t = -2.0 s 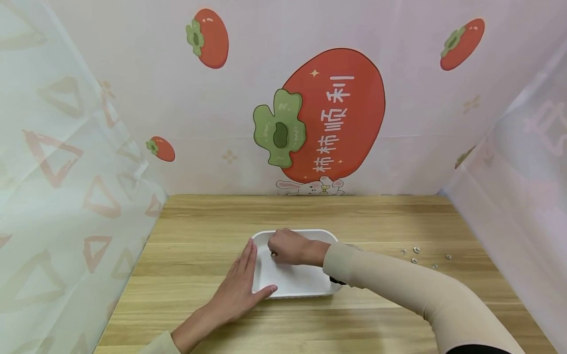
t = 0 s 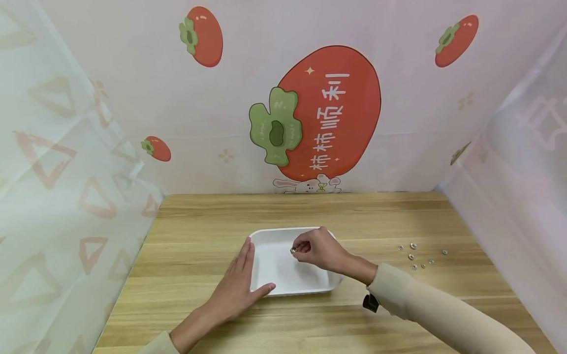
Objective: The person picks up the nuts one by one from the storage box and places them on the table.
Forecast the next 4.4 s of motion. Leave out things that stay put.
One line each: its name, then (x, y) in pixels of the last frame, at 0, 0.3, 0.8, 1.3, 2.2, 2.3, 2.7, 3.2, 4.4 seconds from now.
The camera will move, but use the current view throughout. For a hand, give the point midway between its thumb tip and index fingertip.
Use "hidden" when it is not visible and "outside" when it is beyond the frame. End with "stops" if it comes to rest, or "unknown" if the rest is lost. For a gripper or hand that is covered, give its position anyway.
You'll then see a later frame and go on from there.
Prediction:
small metal nut: (293, 250) (298, 246) (305, 245) (316, 242) (337, 241) (340, 241) (348, 244) (357, 248) (375, 253)
right hand: (289, 256) (293, 253) (301, 252) (313, 248) (334, 247) (337, 247) (345, 249) (354, 252) (372, 257)

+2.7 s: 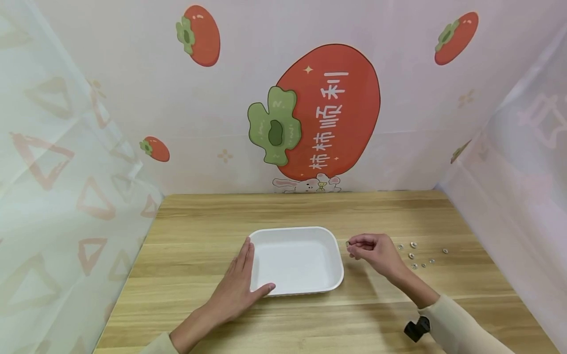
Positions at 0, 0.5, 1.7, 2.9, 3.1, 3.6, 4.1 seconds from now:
small metal nut: (348, 244) (357, 248) (375, 253) (395, 255) (398, 257) (401, 260) (400, 264)
right hand: (345, 249) (354, 252) (372, 256) (394, 260) (397, 262) (400, 266) (400, 269)

